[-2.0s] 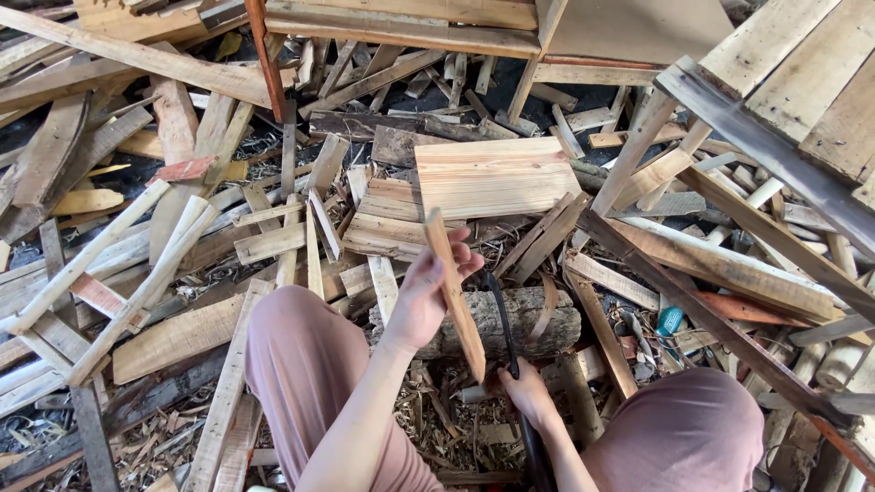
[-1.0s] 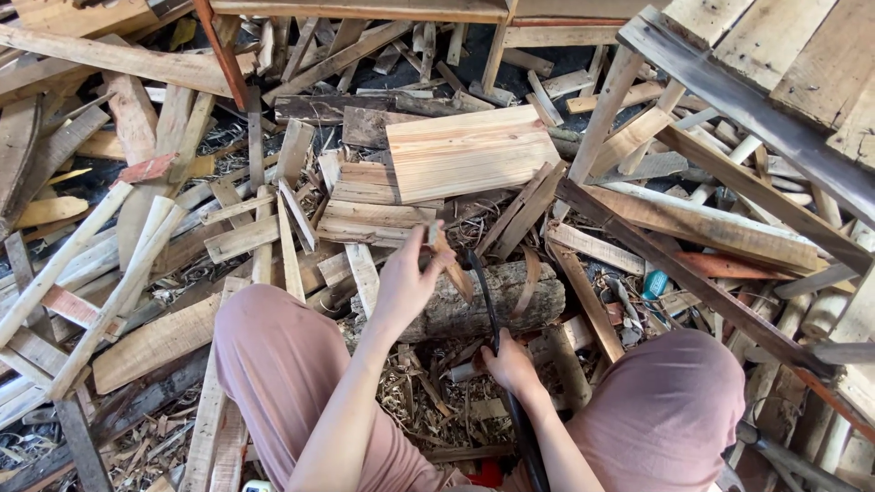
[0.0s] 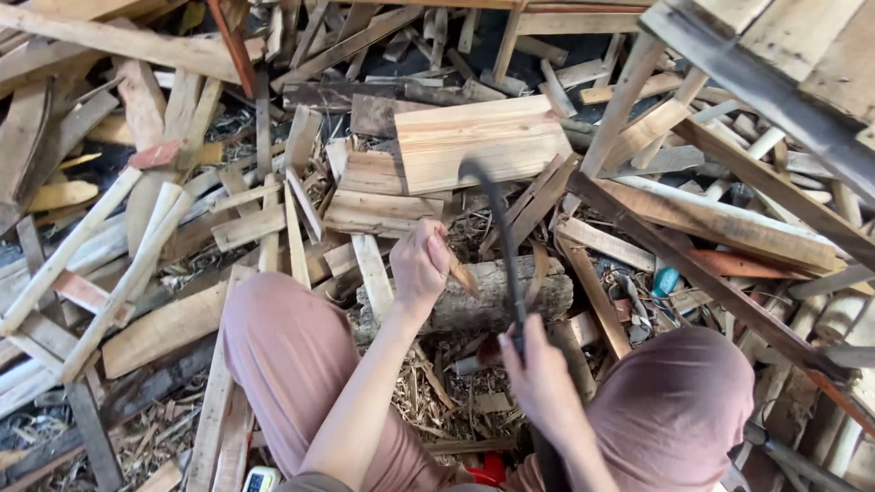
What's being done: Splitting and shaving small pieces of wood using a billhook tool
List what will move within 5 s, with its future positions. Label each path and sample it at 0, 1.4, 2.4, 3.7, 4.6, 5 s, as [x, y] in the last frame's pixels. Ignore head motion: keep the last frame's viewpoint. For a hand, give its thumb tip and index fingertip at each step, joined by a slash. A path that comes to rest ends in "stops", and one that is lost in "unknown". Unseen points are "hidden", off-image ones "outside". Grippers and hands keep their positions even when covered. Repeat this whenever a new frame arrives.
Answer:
long-handled billhook: [518, 312] [491, 336] [487, 338] [480, 340] [493, 325] [488, 340]
left hand: [434, 231]/[445, 235] [432, 230]/[443, 232] [409, 228]/[422, 248] [435, 239]/[440, 254] [436, 248]/[439, 266] [421, 240]/[431, 259]
right hand: [503, 344]/[507, 337] [484, 351]/[491, 352] [480, 356]/[483, 358] [479, 359]/[485, 335] [482, 346]/[483, 343] [481, 359]/[485, 351]

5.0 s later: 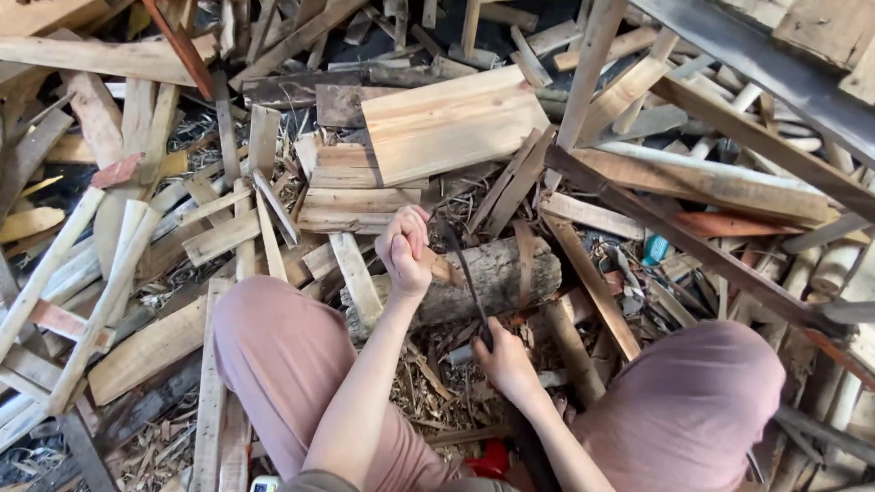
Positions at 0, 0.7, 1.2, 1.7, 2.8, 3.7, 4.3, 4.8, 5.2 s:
narrow wooden slat: [433, 260] [423, 260] [426, 259] [419, 256] [428, 262] [410, 334] [463, 332] [470, 330] [535, 297]
long-handled billhook: [485, 325] [499, 327] [487, 310] [476, 326] [484, 305] [478, 363] stops
left hand: [402, 234]/[415, 252] [387, 226]/[401, 237] [383, 218]/[402, 240] [374, 215]/[392, 239] [394, 213]/[408, 231] [301, 215]/[308, 238] [392, 200]/[417, 194] [416, 203]/[453, 205] [476, 265]/[479, 261]
right hand: [479, 346]/[483, 337] [479, 338]/[485, 334] [474, 326]/[476, 326] [476, 336]/[476, 338] [484, 328]/[494, 348] [526, 297]/[487, 310] [478, 377]/[459, 379] [484, 379]/[478, 378] [508, 323]/[497, 314]

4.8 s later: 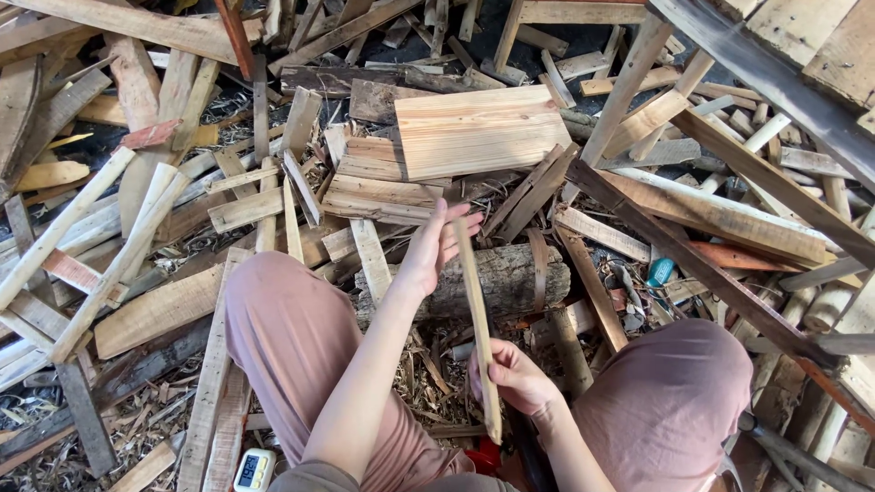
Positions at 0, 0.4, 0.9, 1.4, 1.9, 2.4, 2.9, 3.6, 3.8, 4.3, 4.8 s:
narrow wooden slat: [477, 325] [538, 303] [576, 325] [440, 214] [463, 241] [481, 245] [484, 249] [494, 248] [498, 253] [503, 244] [504, 247]
long-handled billhook: [498, 342] [498, 342] [498, 342] [494, 324] [542, 316] [564, 349] [543, 326] [534, 342] [541, 336] [553, 324] [552, 329]
left hand: [439, 200]/[470, 208] [488, 265]/[489, 264] [495, 289]/[503, 271] [439, 205]/[434, 200] [462, 211]/[452, 194] [482, 226]/[478, 216] [487, 233]/[481, 224] [497, 230]/[492, 224] [507, 233]/[496, 224] [401, 198]/[400, 183] [412, 203]/[415, 191]
right hand: [487, 372]/[480, 372] [510, 326]/[500, 317] [539, 313]/[536, 295] [465, 348]/[498, 313] [527, 326]/[520, 332] [536, 370]/[532, 364] [523, 351]/[519, 364] [521, 358]/[520, 376] [528, 359]/[534, 371] [535, 343]/[530, 358] [537, 350]/[533, 364]

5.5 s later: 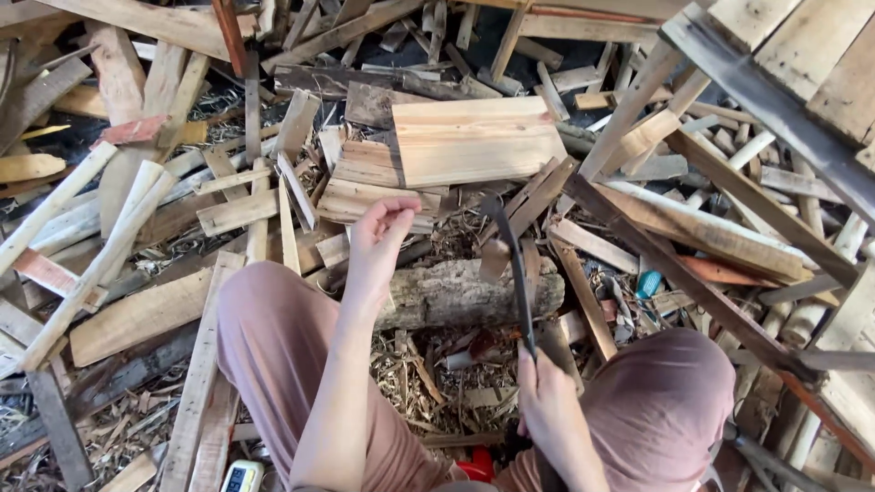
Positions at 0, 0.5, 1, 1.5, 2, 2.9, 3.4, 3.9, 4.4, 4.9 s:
narrow wooden slat: [495, 260] [509, 257] [562, 244] [585, 233] [538, 235] [491, 246] [534, 207] [574, 180] [491, 239] [491, 256]
long-handled billhook: [528, 332] [550, 331] [615, 336] [633, 330] [583, 328] [523, 299] [580, 306] [610, 267] [521, 302] [509, 322]
left hand: [413, 217]/[419, 201] [432, 216]/[433, 200] [407, 214]/[405, 203] [399, 217]/[402, 206] [393, 219]/[399, 206] [435, 232]/[444, 222] [400, 219]/[406, 208] [412, 220]/[416, 207] [429, 241]/[432, 238] [473, 235]/[466, 218]
right hand: [519, 357]/[511, 384] [542, 348]/[536, 379] [596, 382]/[602, 358] [609, 367]/[605, 367] [568, 361]/[562, 350] [517, 317]/[522, 324] [561, 330]/[552, 336] [592, 293]/[576, 306] [518, 316]/[523, 323] [506, 334]/[516, 347]

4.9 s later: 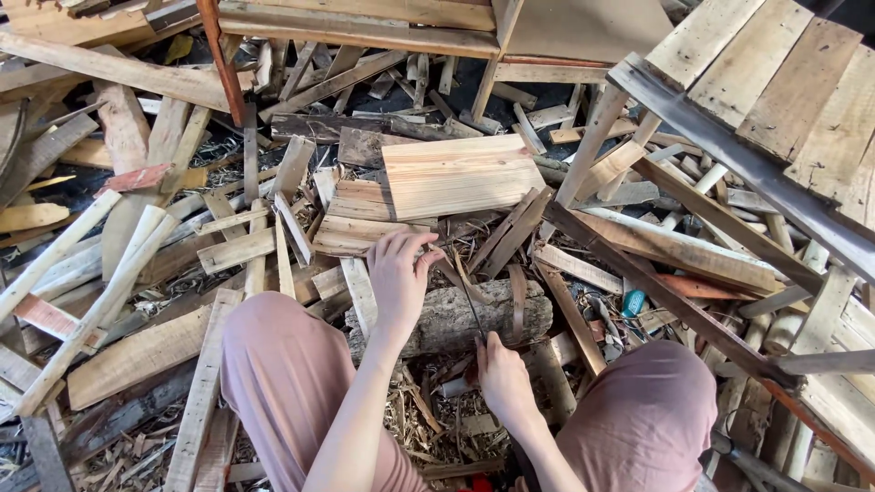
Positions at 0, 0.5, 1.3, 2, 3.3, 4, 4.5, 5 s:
narrow wooden slat: [462, 273] [465, 266] [545, 200] [476, 248] [463, 258] [447, 263] [490, 249] [440, 265]
long-handled billhook: [483, 335] [497, 328] [563, 296] [501, 313] [485, 327] [473, 333] [481, 342] [468, 348]
left hand: [442, 253]/[435, 238] [443, 245]/[427, 217] [381, 234]/[382, 222] [368, 232]/[376, 220] [388, 238]/[390, 225] [392, 235]/[388, 222] [367, 236]/[366, 223] [446, 256]/[443, 253]
right hand: [480, 345]/[490, 358] [493, 342]/[488, 348] [547, 321]/[538, 346] [491, 321]/[501, 338] [480, 335]/[487, 352] [470, 342]/[477, 358] [478, 351]/[483, 369] [467, 355]/[473, 369]

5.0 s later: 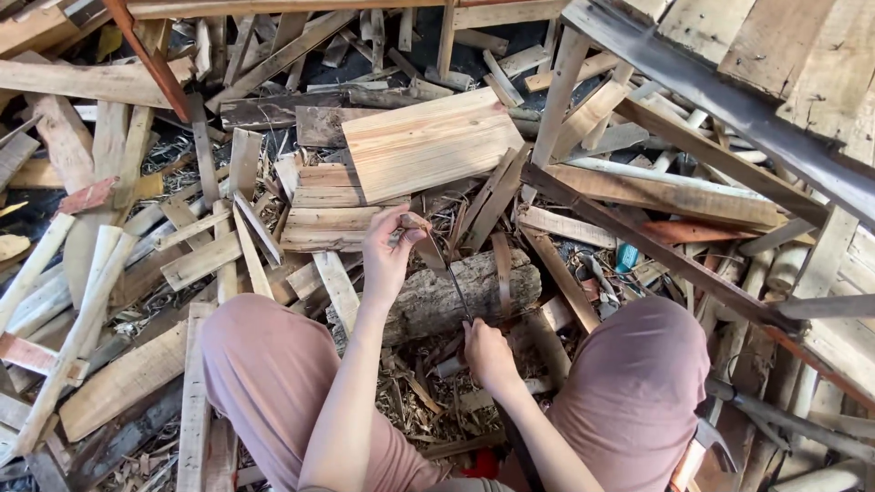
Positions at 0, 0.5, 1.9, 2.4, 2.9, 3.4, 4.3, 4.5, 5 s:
narrow wooden slat: [424, 242] [430, 244] [414, 241] [391, 296] [402, 314] [413, 308] [437, 288] [436, 297] [459, 293]
left hand: [428, 231]/[426, 228] [439, 234]/[433, 231] [374, 220]/[381, 211] [322, 208]/[331, 195] [309, 208]/[343, 196] [316, 210]/[345, 204] [414, 260]/[409, 206] [413, 260]/[415, 211] [421, 239]/[406, 220]
right hand: [468, 326]/[477, 338] [464, 323]/[468, 338] [471, 331]/[475, 344] [466, 319]/[472, 342] [464, 316]/[480, 324] [470, 328]/[446, 308] [458, 367]/[458, 324] [449, 374]/[448, 347] [465, 360]/[477, 362]

